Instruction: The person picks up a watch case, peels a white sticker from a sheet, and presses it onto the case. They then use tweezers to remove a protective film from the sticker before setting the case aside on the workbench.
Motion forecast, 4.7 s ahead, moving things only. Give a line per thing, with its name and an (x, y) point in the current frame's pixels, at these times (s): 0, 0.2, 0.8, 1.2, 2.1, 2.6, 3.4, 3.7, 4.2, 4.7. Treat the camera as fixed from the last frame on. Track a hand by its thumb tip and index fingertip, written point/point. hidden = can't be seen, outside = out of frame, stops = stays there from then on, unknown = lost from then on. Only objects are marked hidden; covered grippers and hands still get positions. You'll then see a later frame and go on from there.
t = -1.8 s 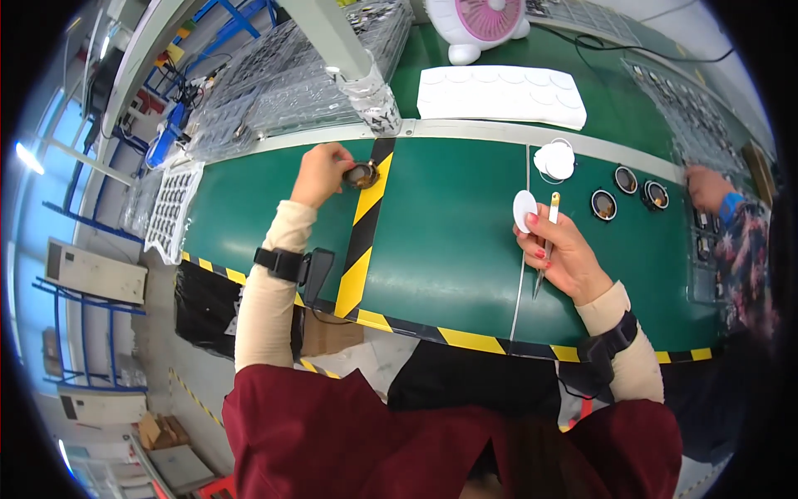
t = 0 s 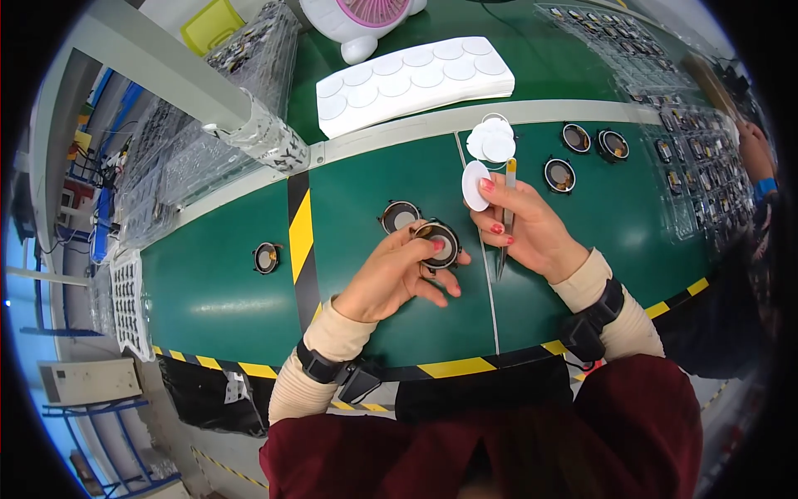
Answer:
metal tweezers: (506, 218) (508, 217) (505, 220) (503, 222) (502, 223) (500, 229) (496, 224) stops
round white sticker: (476, 186) (479, 184) (475, 194) (469, 205) (456, 238) (464, 245) stops
black round watch case: (436, 245) (441, 238) (436, 234) (439, 232) (449, 241) (459, 247) stops
left hand: (432, 243)/(448, 231) (434, 231)/(458, 222) (405, 204)/(451, 212) (426, 217)/(448, 224) (455, 253)/(456, 209) (468, 284)/(471, 210) (472, 279)/(469, 204) (470, 280)/(468, 204) stops
right hand: (486, 182)/(478, 196) (488, 180)/(480, 194) (483, 184)/(478, 201) (475, 197)/(469, 213) (459, 240)/(458, 238) (466, 252)/(461, 233) (467, 248)/(459, 224) (464, 250)/(463, 232) (462, 251)/(462, 232) (462, 252)/(457, 230)

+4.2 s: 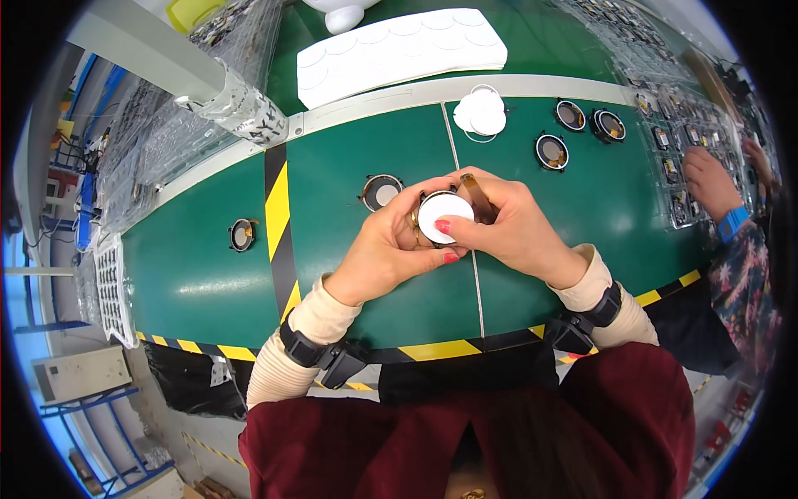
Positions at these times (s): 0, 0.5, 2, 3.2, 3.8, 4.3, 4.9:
metal tweezers: (478, 200) (477, 202) (475, 197) (535, 182) (493, 201) (482, 190) (493, 148)
round white sticker: (445, 218) (444, 218) (452, 223) (397, 198) (394, 201) (406, 218) (428, 143)
black round watch case: (441, 218) (441, 217) (450, 223) (398, 199) (395, 202) (408, 219) (413, 216)
left hand: (453, 257)/(451, 178) (449, 255)/(453, 181) (458, 267)/(459, 190) (409, 206)/(402, 170) (402, 201)/(399, 173) (352, 168)/(425, 194) (402, 200)/(431, 186)
right hand: (445, 226)/(446, 206) (445, 227)/(440, 203) (436, 216)/(439, 182) (550, 132)/(496, 163) (512, 179)/(468, 191) (501, 143)/(467, 186) (542, 122)/(495, 139)

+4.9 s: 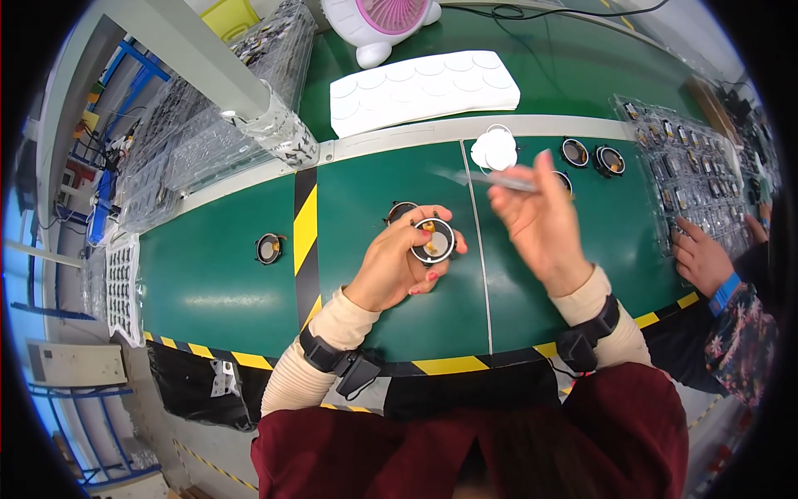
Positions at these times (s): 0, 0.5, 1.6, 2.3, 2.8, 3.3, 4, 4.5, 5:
metal tweezers: (505, 182) (562, 141) hidden (528, 292) (516, 294) hidden hidden hidden (486, 311)
round white sticker: (449, 176) (500, 149) hidden hidden hidden hidden hidden hidden hidden
black round watch case: (431, 241) (434, 241) (550, 191) (561, 260) stops
black round watch case: (401, 213) (401, 213) (401, 213) (401, 213) (401, 213) (401, 213) (401, 213) (401, 213) (384, 261)
sheet of round white stickers: (424, 87) (424, 87) (424, 87) (427, 115) (439, 108) (424, 332) (416, 339) stops
round white sticker: hidden hidden hidden hidden hidden (497, 342) (492, 350) (528, 318) (463, 280)
left hand: (424, 225)/(449, 214) (430, 235)/(449, 219) (514, 201)/(512, 177) (450, 132)/(450, 107) (449, 123)/(453, 107) (424, 371)/(439, 359) (423, 359)/(433, 325) (413, 317)/(414, 284) (381, 257)/(375, 242)
right hand: (548, 158)/(507, 174) (584, 97)/(537, 117) (533, 219)/(556, 203) (497, 287)/(512, 286) (479, 300)/(495, 296) (504, 325)/(505, 287) (487, 353)/(469, 337) (518, 327)/(524, 312) (469, 287)/(470, 287)

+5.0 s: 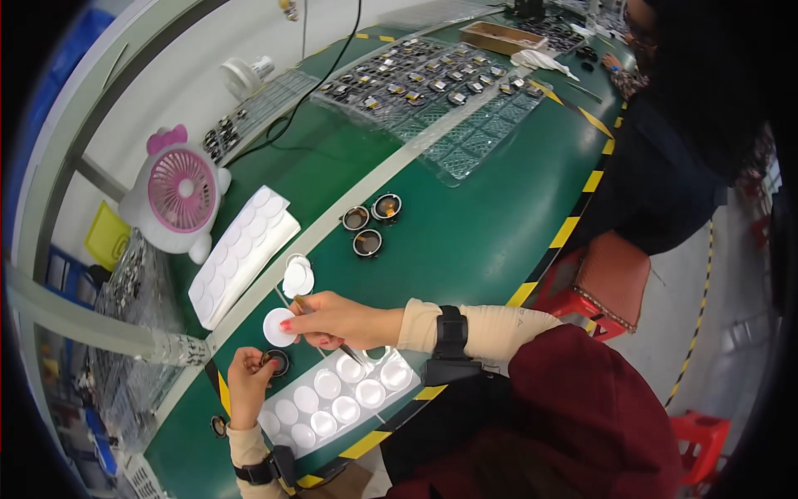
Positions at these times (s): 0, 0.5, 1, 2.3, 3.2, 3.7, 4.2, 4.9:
metal tweezers: (327, 333) (330, 326) (328, 327) (331, 326) (331, 332) (332, 335) (334, 336) (312, 326)
black round watch case: (274, 363) (278, 359) (268, 358) (280, 357) (274, 357) (285, 361) (287, 359) (325, 357)
round white sticker: (281, 327) (281, 314) (281, 319) (288, 321) (284, 330) (286, 334) (288, 338) (295, 349)
left hand: (270, 361)/(261, 355) (268, 354)/(277, 334) (242, 353)/(263, 329) (250, 350)/(279, 336) (252, 351)/(272, 344) (263, 350)/(282, 348) (269, 351)/(282, 341) (302, 354)/(305, 333)
right hand: (286, 327)/(297, 328) (286, 312)/(296, 320) (287, 316)/(296, 326) (290, 320)/(305, 326) (288, 327)/(302, 334) (286, 331)/(303, 337) (287, 335)/(305, 341) (297, 348)/(308, 348)

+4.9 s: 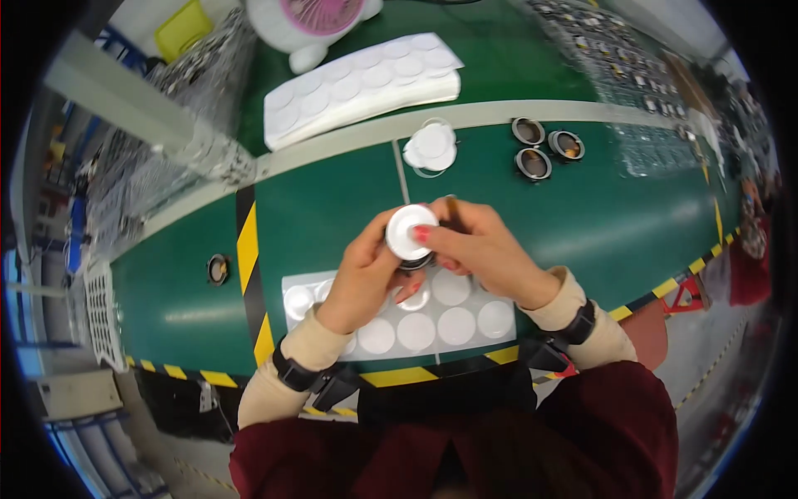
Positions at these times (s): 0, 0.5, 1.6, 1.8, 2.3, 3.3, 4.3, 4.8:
metal tweezers: (454, 217) (463, 226) (463, 237) (463, 237) (464, 241) (446, 225) (449, 231) (449, 223)
black round watch case: (411, 249) (419, 252) (422, 249) (422, 249) (422, 249) (419, 243) (370, 218) (391, 239)
round white sticker: (411, 232) (425, 240) (431, 254) (430, 254) (430, 254) (423, 244) (370, 217) (379, 253)
left hand: (402, 238)/(415, 214) (440, 288)/(434, 207) (442, 297)/(436, 216) (440, 298)/(437, 216) (441, 297)/(438, 214) (437, 283)/(435, 215) (358, 192)/(382, 184) (338, 188)/(412, 216)
right hand: (418, 233)/(429, 240) (427, 245)/(437, 244) (427, 259)/(445, 250) (428, 259)/(445, 250) (427, 261)/(444, 252) (411, 260)/(403, 204) (454, 220)/(439, 222) (476, 161)/(449, 212)

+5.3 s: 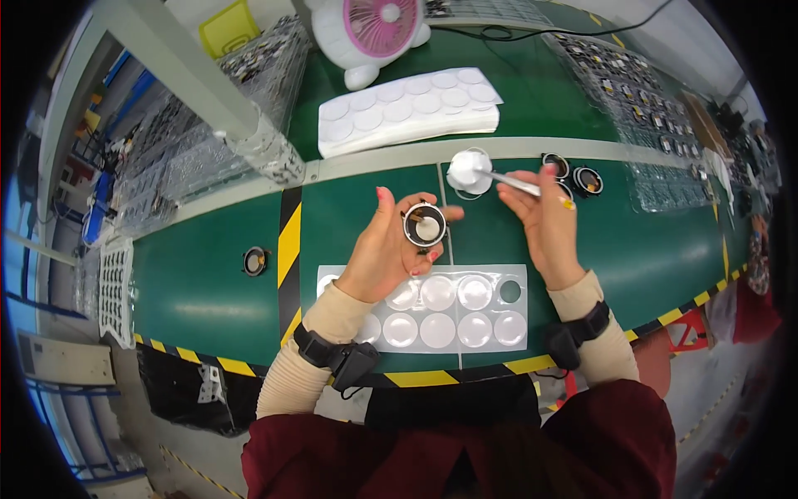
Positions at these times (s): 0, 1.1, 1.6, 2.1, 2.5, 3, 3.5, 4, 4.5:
metal tweezers: (524, 186) (485, 245) (489, 244) (480, 270) (608, 245) (486, 273) (502, 300) (542, 245) (502, 231)
black round watch case: (424, 225) (435, 223) (431, 217) (476, 244) (563, 201) (551, 218) stops
black round watch case: (254, 261) (254, 261) (254, 261) (254, 261) (254, 261) (254, 261) (254, 261) (254, 261) (304, 218)
sheet of round white stickers: (421, 308) (421, 308) (421, 308) (421, 308) (421, 308) (420, 318) (416, 324) (406, 322) (406, 322)
round white sticker: (474, 293) (474, 293) (474, 293) (474, 293) (474, 293) (475, 309) (472, 318) (505, 268) (464, 241)
left hand: (380, 183)/(436, 203) (416, 226)/(445, 201) (415, 221)/(428, 190) (440, 240)/(464, 222) (418, 230)/(436, 215) (416, 320)/(406, 301) (423, 319)/(409, 298) (335, 261)/(316, 241) (317, 211)/(323, 210)
right hand: (558, 164)/(524, 172) (478, 247)/(466, 231) (482, 241)/(472, 231) (458, 269)/(466, 242) (543, 209)/(565, 190) (485, 291)/(478, 269) (486, 323)/(455, 298) (507, 272)/(508, 256) (474, 233)/(471, 228)

